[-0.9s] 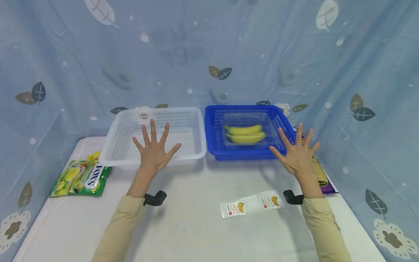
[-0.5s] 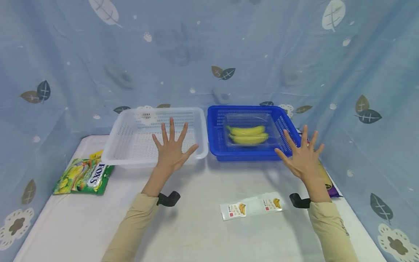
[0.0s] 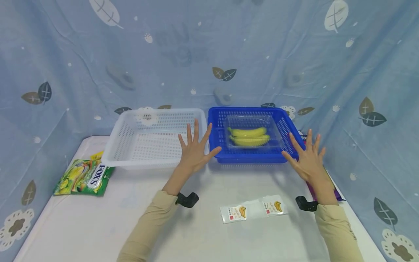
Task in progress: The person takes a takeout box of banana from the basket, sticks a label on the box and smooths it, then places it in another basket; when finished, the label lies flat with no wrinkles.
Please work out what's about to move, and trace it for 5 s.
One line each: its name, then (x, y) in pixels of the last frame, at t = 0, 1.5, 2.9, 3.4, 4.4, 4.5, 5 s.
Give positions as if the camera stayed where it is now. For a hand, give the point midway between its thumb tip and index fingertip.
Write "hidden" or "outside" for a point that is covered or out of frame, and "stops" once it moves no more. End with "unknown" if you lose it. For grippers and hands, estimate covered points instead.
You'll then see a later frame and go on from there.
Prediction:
clear plastic box of bananas: (251, 135) (251, 135) (254, 134) (253, 135) (255, 132) (255, 131) (256, 127)
left hand: (216, 135) (231, 136) (237, 128) (239, 131) (247, 132) (246, 132) (242, 132)
right hand: (290, 143) (298, 157) stops

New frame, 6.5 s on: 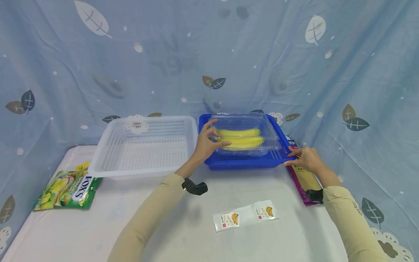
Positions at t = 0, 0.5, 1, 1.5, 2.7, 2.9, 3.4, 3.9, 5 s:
clear plastic box of bananas: (243, 135) (239, 139) (237, 149) (237, 166) (215, 205) (210, 207) (193, 209) (176, 208) (157, 207)
left hand: (226, 141) (221, 145) (216, 160) (211, 182) (185, 231) (180, 233) (162, 239) (146, 238) (120, 234)

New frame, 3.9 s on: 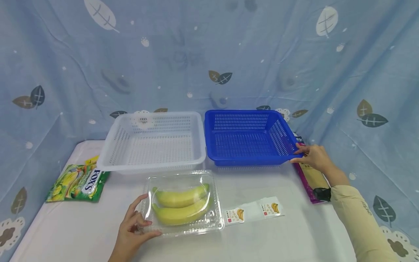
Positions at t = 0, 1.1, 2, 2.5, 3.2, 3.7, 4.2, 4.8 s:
clear plastic box of bananas: (183, 203) (164, 201) (162, 197) stops
left hand: (153, 232) (127, 227) (128, 220) (128, 217) (149, 200) (187, 207) (234, 226) (231, 219)
right hand: (296, 158) (296, 158) (296, 158) (294, 157) (295, 165) (273, 191) (257, 209) (253, 210)

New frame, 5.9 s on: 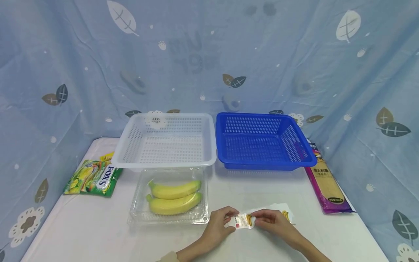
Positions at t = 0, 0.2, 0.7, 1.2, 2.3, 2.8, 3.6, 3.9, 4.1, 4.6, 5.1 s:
white banana label sticker: (245, 221) (245, 221) (255, 218) (268, 210) (255, 205) (253, 202) (244, 191) (238, 190) (234, 188) (227, 185) (216, 184)
left hand: (238, 224) (238, 224) (238, 223) (246, 221) (156, 220) (144, 216) stops
right hand: (256, 220) (254, 220) (266, 218) (277, 211) (267, 204) (265, 201) (256, 193) (249, 190) (245, 188) (237, 186) (227, 185)

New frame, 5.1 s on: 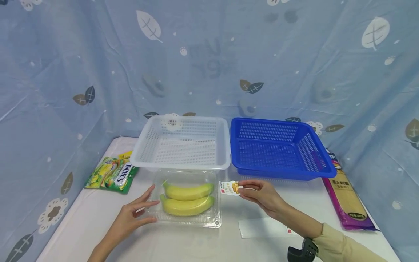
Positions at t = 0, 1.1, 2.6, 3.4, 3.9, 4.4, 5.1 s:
white banana label sticker: (230, 188) (198, 187) (189, 189) stops
right hand: (241, 190) (208, 185) (189, 188) (187, 182) (188, 183) (187, 193) (186, 182)

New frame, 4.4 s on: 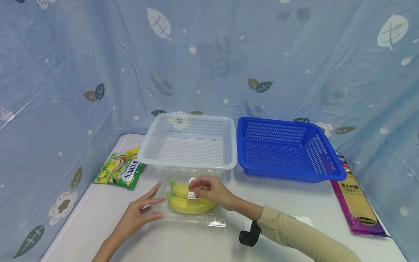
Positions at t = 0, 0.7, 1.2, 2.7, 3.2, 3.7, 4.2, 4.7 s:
left hand: (164, 209) (164, 209) (164, 209) (143, 159) (147, 159) (148, 160) stops
right hand: (193, 192) (192, 180) (194, 202) (213, 212) (206, 207) (205, 208) (205, 212) (210, 218)

